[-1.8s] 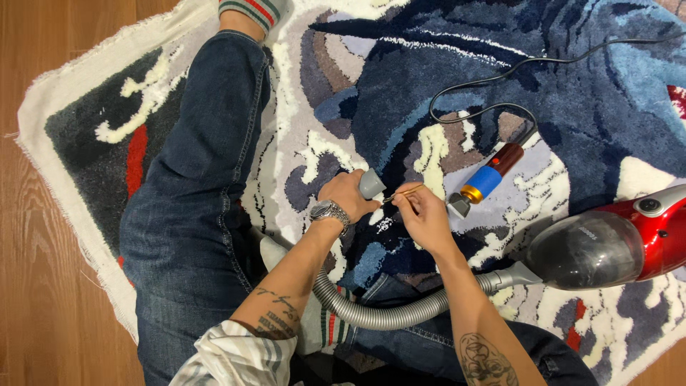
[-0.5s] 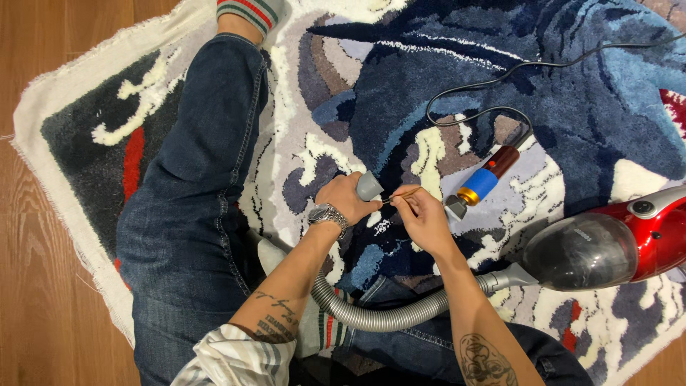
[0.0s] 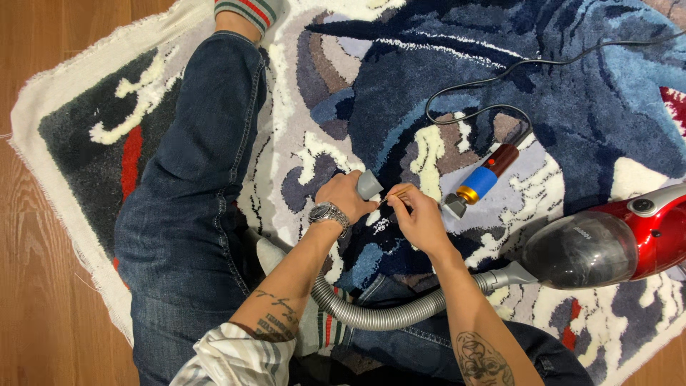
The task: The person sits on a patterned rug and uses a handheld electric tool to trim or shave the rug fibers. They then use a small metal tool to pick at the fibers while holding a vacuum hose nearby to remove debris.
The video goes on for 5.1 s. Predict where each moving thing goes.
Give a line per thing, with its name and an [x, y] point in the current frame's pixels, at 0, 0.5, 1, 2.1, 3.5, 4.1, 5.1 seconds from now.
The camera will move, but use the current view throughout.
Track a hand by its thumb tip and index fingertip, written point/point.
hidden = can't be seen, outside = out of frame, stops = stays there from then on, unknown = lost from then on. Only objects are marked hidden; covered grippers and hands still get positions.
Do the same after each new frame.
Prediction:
small metal tweezers: [396, 195] [416, 173] [397, 193] [410, 176] [404, 189] [398, 192] [416, 180]
right hand: [392, 197]/[389, 195] [415, 173]/[414, 170] [395, 195]/[392, 191] [404, 177]/[402, 173] [401, 190]/[399, 185] [394, 194]/[391, 191] [412, 179]/[411, 175]

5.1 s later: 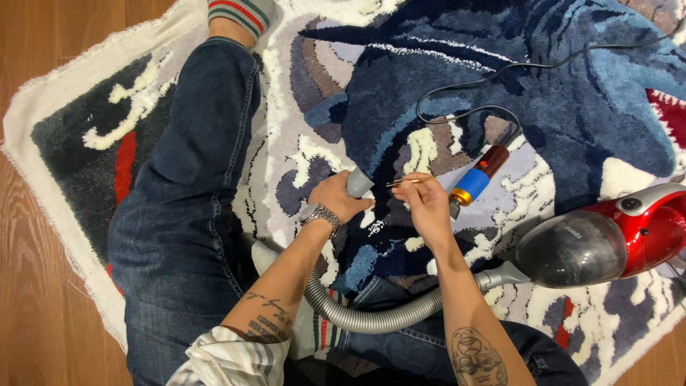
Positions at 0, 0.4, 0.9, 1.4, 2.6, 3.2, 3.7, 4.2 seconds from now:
small metal tweezers: [409, 181] [406, 184] [403, 189] [399, 196] [389, 197] [401, 178] [388, 198] [413, 175]
right hand: [406, 181]/[404, 177] [401, 185]/[400, 180] [398, 189]/[397, 186] [393, 194]/[392, 191] [390, 199]/[386, 197] [393, 179]/[391, 174] [386, 198]/[382, 196] [412, 174]/[409, 172]

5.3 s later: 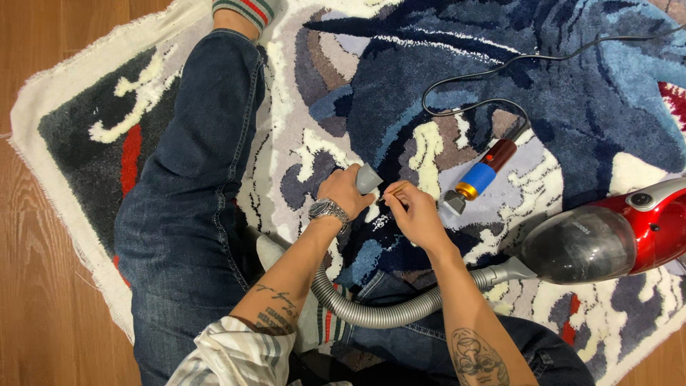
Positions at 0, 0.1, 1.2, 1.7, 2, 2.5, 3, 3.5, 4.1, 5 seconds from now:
small metal tweezers: [392, 194] [392, 192] [397, 191] [400, 187] [409, 169] [394, 190] [395, 188] [408, 168] [393, 191] [397, 189]
right hand: [389, 194]/[386, 195] [390, 193]/[386, 193] [390, 194]/[389, 191] [397, 187]/[394, 185] [405, 166]/[403, 163] [390, 192]/[388, 189] [392, 190]/[391, 187] [400, 169]/[399, 166] [390, 195]/[387, 193] [392, 192]/[392, 187]

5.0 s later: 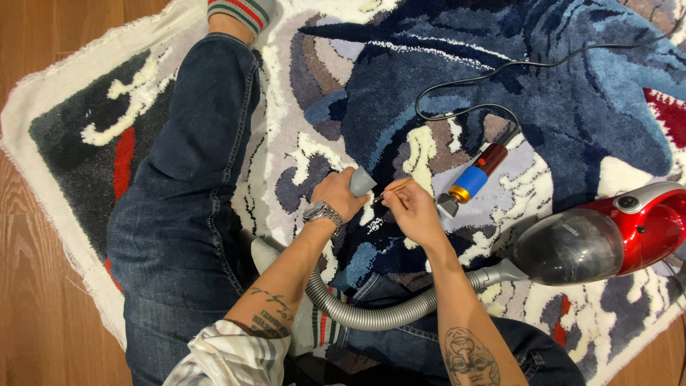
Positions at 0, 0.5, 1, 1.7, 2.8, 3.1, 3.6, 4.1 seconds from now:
small metal tweezers: [391, 192] [394, 186] [401, 173] [390, 196] [388, 198] [414, 178] [387, 200] [385, 200]
left hand: [369, 196]/[353, 171] [368, 196]/[355, 175] [369, 200]/[351, 173] [372, 213]/[351, 175] stops
right hand: [386, 194]/[386, 190] [390, 188]/[388, 186] [393, 172]/[393, 169] [386, 197]/[384, 194] [387, 198]/[384, 195] [409, 175]/[408, 173] [381, 202]/[381, 198] [382, 201]/[378, 200]

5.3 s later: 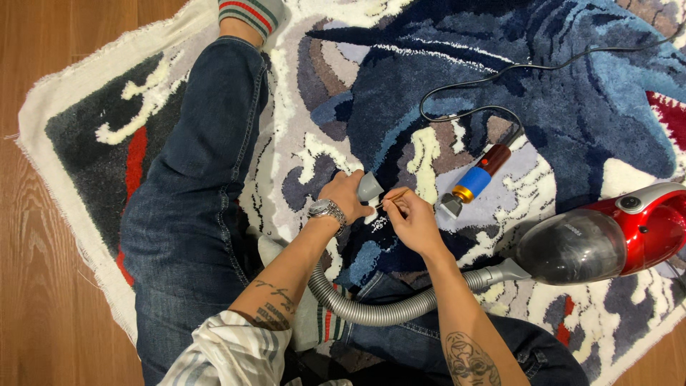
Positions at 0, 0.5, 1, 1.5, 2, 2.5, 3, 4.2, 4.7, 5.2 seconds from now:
small metal tweezers: [390, 200] [411, 188] [416, 186] [390, 200] [415, 187] [408, 191] [392, 197] [391, 200] [405, 193] [411, 184]
right hand: [387, 202]/[384, 199] [406, 189]/[404, 187] [410, 185]/[409, 184] [387, 201]/[385, 198] [412, 183]/[408, 184] [400, 193]/[400, 190] [387, 198]/[386, 196] [388, 202]/[385, 198] [400, 192]/[398, 192] [404, 183]/[403, 180]

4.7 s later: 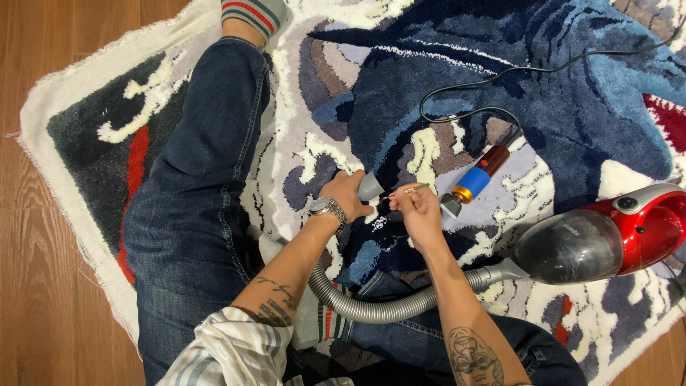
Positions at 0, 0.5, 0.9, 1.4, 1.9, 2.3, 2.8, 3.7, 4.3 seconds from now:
small metal tweezers: [405, 192] [411, 183] [394, 196] [418, 184] [417, 189] [393, 202] [396, 199] [392, 200] [414, 180]
right hand: [400, 191]/[398, 191] [404, 182]/[404, 179] [391, 198]/[389, 196] [410, 184]/[407, 183] [407, 187]/[408, 184] [387, 204]/[386, 201] [393, 199]/[393, 197] [389, 201]/[387, 198] [413, 181]/[411, 176]

